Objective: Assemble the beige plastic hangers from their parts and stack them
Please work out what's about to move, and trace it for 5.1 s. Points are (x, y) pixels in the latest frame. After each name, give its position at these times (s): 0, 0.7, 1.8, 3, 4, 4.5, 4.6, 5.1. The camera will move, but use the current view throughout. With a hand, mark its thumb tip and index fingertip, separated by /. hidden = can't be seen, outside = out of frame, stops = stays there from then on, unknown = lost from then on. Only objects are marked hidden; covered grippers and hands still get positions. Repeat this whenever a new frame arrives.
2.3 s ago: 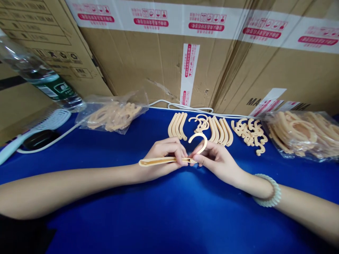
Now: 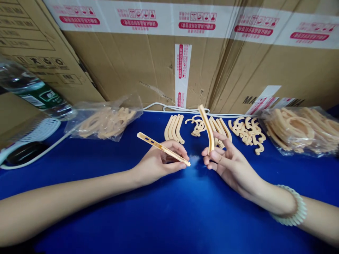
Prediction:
beige hanger arm: (162, 147) (164, 153) (167, 144) (182, 158) (184, 154) stops
beige hanger hook: (172, 153) (175, 160) (189, 141) (197, 138) (197, 134) stops
beige hanger arm: (208, 129) (219, 154) (221, 157) (220, 158) (220, 154) stops
left hand: (189, 166)/(185, 156) (190, 173)/(188, 165) (188, 166)/(181, 162) (158, 160)/(169, 156) (158, 161)/(170, 154) stops
right hand: (211, 151)/(211, 135) (198, 170)/(197, 165) (200, 168)/(203, 164) (239, 158)/(238, 159) (238, 154)/(237, 153) stops

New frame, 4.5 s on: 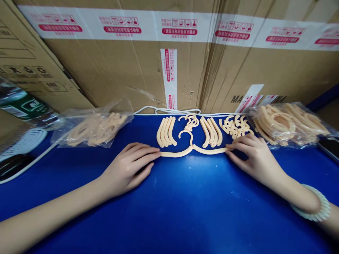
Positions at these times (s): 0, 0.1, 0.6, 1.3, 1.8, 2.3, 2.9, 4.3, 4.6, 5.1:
beige hanger arm: (210, 152) (210, 151) (210, 150) (210, 151) (212, 151) (212, 152) (216, 165) stops
beige hanger hook: hidden hidden hidden hidden hidden hidden hidden (199, 127) (220, 154) (205, 161)
left hand: (151, 162)/(161, 155) (152, 162)/(162, 155) (151, 162)/(162, 154) (151, 161)/(162, 154) (151, 162)/(162, 154) (151, 162)/(163, 154) (151, 150)/(161, 143) (155, 140)/(162, 141) (158, 140)/(163, 141) (162, 148)/(168, 147)
right hand: (228, 150)/(226, 149) (228, 150)/(226, 149) (228, 151)/(227, 148) (228, 151)/(227, 150) (229, 150)/(226, 150) (229, 150)/(226, 149) (225, 142)/(220, 138) (202, 133)/(198, 128) (223, 164)/(214, 153) (220, 178)/(209, 161)

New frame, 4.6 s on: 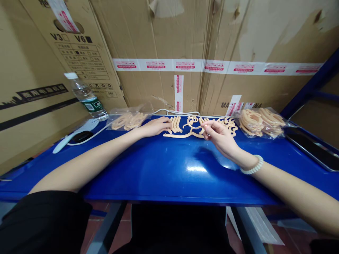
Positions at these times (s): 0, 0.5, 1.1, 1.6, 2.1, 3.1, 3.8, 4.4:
beige hanger arm: (170, 126) (175, 115) (180, 136) (176, 139) (175, 144) stops
beige hanger hook: (204, 124) (196, 127) (201, 124) (201, 129) (198, 132) stops
left hand: (169, 129)/(172, 131) (173, 124)/(176, 126) (185, 144)/(176, 141) (187, 147)/(180, 140) (187, 149)/(181, 147) stops
right hand: (204, 127)/(202, 126) (203, 133)/(199, 130) (198, 139)/(200, 133) (196, 142)/(196, 143) stops

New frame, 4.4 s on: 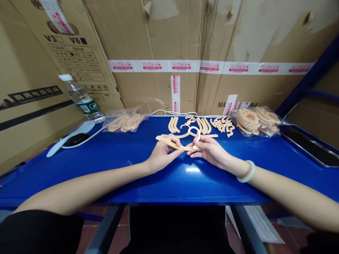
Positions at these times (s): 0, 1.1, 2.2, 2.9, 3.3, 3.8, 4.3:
beige hanger arm: (172, 144) (174, 140) (174, 136) (172, 134) (173, 135) (176, 138) (170, 133)
beige hanger hook: (196, 131) (197, 133) (184, 131) (179, 137) (179, 139) (184, 138) (182, 127)
beige hanger arm: (200, 126) (200, 126) (200, 124) (204, 126) (202, 135) (200, 137) (205, 137)
left hand: (183, 149)/(179, 148) (184, 148)/(177, 143) (189, 148)/(180, 141) (187, 150)/(180, 142) (187, 153)/(180, 143) (187, 153)/(182, 143) (185, 144)/(176, 138)
right hand: (192, 142)/(194, 145) (190, 146)/(193, 146) (199, 128)/(197, 130) (194, 141)/(195, 134) (188, 151)/(190, 146) (187, 155)/(189, 149) (196, 144)/(200, 141)

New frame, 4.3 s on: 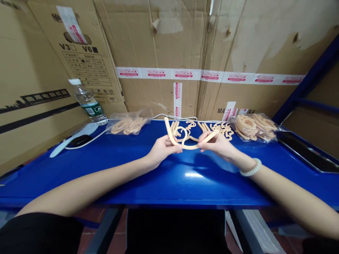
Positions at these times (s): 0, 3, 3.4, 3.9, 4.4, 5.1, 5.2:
beige hanger arm: (171, 136) (178, 144) stops
beige hanger hook: (183, 131) (192, 132) stops
beige hanger arm: (172, 129) (172, 129) (172, 129) (172, 130) (174, 132) (174, 135) (167, 132)
right hand: (197, 147)/(200, 145) (193, 126)/(193, 126) (179, 128)/(175, 129) (173, 134)/(173, 138) (174, 130)/(170, 132) (184, 160)/(176, 163) (190, 136)/(186, 135)

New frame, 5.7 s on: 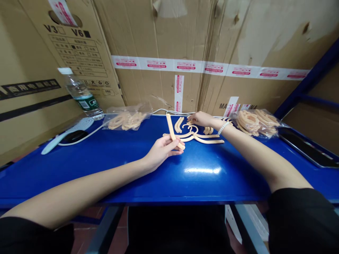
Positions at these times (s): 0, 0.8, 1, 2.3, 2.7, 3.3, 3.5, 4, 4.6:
beige hanger arm: (172, 131) (172, 132) (173, 131) (171, 150) (173, 148) (173, 139) (172, 137) stops
beige hanger hook: (190, 120) (201, 109) (196, 132) (197, 137) (197, 136) (197, 136) (193, 133) (194, 132) (191, 132)
left hand: (183, 139)/(181, 141) (182, 138)/(181, 140) (186, 139)/(184, 141) (191, 156)/(188, 154) (193, 157)/(186, 155) (193, 153)/(187, 150) (192, 150)/(186, 148) (193, 149)/(186, 146) (191, 149)/(185, 145)
right hand: (192, 122)/(187, 122) (202, 117)/(204, 117) (200, 133)/(197, 132) (193, 152)/(193, 151) (191, 153)/(193, 153) (193, 147)/(191, 145) (205, 128)/(202, 129) (204, 131)/(201, 133) (219, 117)/(217, 119)

